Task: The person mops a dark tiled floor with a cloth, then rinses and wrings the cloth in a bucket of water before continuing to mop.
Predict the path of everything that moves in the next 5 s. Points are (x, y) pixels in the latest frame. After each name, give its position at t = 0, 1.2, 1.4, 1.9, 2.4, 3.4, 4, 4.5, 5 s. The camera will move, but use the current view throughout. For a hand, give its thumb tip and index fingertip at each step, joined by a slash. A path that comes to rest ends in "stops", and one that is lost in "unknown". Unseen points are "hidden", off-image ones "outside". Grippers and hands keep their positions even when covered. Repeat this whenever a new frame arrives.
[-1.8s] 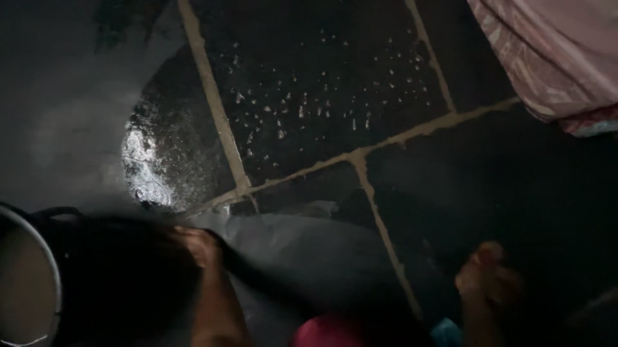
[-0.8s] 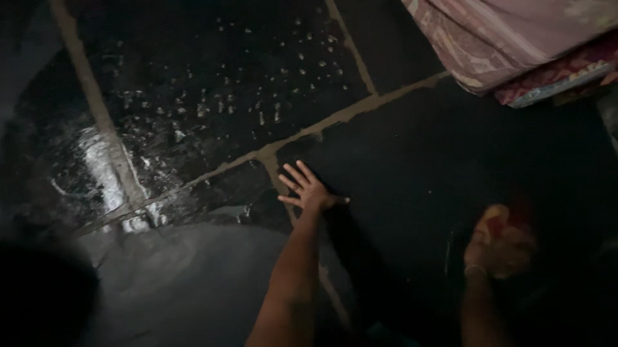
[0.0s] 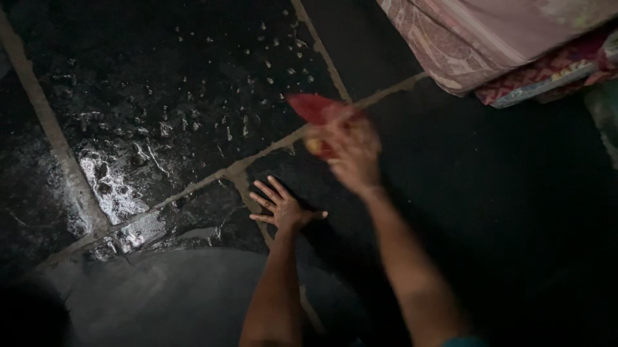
red and yellow cloth: (333, 127) (347, 74) (420, 76) (543, 226) (446, 134) (451, 232) (154, 244) (324, 254) (129, 266)
left hand: (327, 213)/(265, 180) (328, 210)/(266, 177) (326, 210)/(265, 177) (326, 209)/(265, 176) (327, 210)/(266, 177) (217, 295)/(147, 320) (217, 294)/(143, 323) (212, 297)/(139, 324) (204, 291)/(138, 326)
right hand: (335, 164)/(326, 133) (346, 108)/(333, 101) (408, 109)/(406, 96) (500, 193)/(520, 189) (383, 144)/(400, 129) (379, 219)/(399, 199) (167, 288)/(158, 266) (325, 301)/(324, 267) (130, 315)/(120, 281)

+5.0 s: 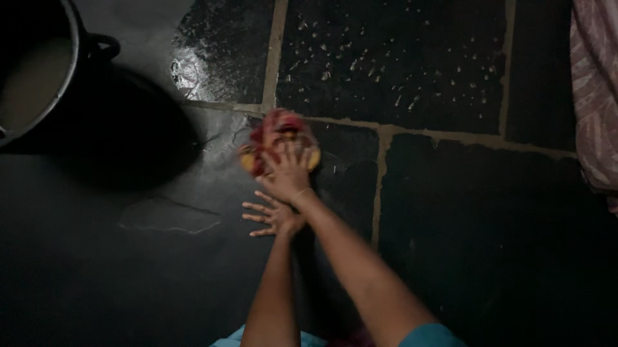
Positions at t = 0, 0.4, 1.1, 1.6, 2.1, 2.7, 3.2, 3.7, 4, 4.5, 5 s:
red and yellow cloth: (281, 145) (356, 149) (247, 203) (284, 145) (383, 177) (127, 213) (215, 146) (375, 238) (262, 229) (300, 234) (389, 274)
left hand: (315, 202)/(253, 193) (318, 213)/(254, 195) (187, 241)/(161, 261) (226, 250)/(157, 263) (224, 250)/(154, 264) (215, 243)/(145, 262) (223, 252)/(152, 266) (211, 249)/(155, 267) (182, 252)/(158, 265) (186, 254)/(145, 270) (188, 271)/(131, 281)
right hand: (259, 180)/(266, 151) (345, 185)/(355, 161) (229, 244)/(230, 216) (276, 171)/(280, 145) (341, 152)/(376, 144) (127, 240)/(116, 217) (218, 181)/(219, 163) (356, 232)/(390, 224) (240, 249)/(257, 229) (291, 260)/(306, 237) (361, 263)/(391, 259)

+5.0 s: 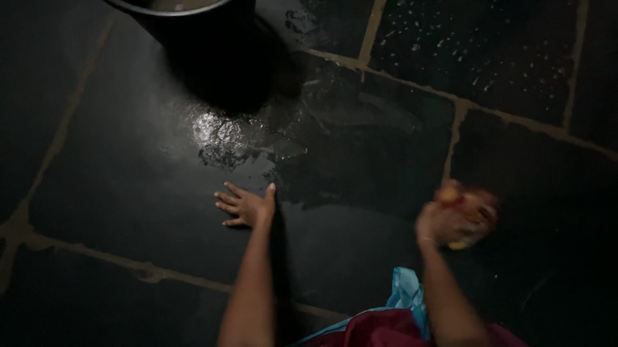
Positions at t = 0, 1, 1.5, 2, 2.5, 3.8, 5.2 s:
red and yellow cloth: (467, 214) (432, 138) (463, 154) (213, 132) (414, 67) (211, 101) (293, 12)
left hand: (274, 187)/(223, 185) (280, 181)/(222, 185) (287, 184)/(220, 184) (281, 176)/(220, 181) (287, 182)/(220, 181) (285, 177)/(218, 180) (326, 113)/(267, 95)
right hand: (440, 201)/(469, 203) (413, 157)/(443, 142) (429, 138)/(448, 132) (221, 166)/(209, 153) (395, 93)/(418, 65) (238, 116)/(233, 111) (289, 51)/(281, 16)

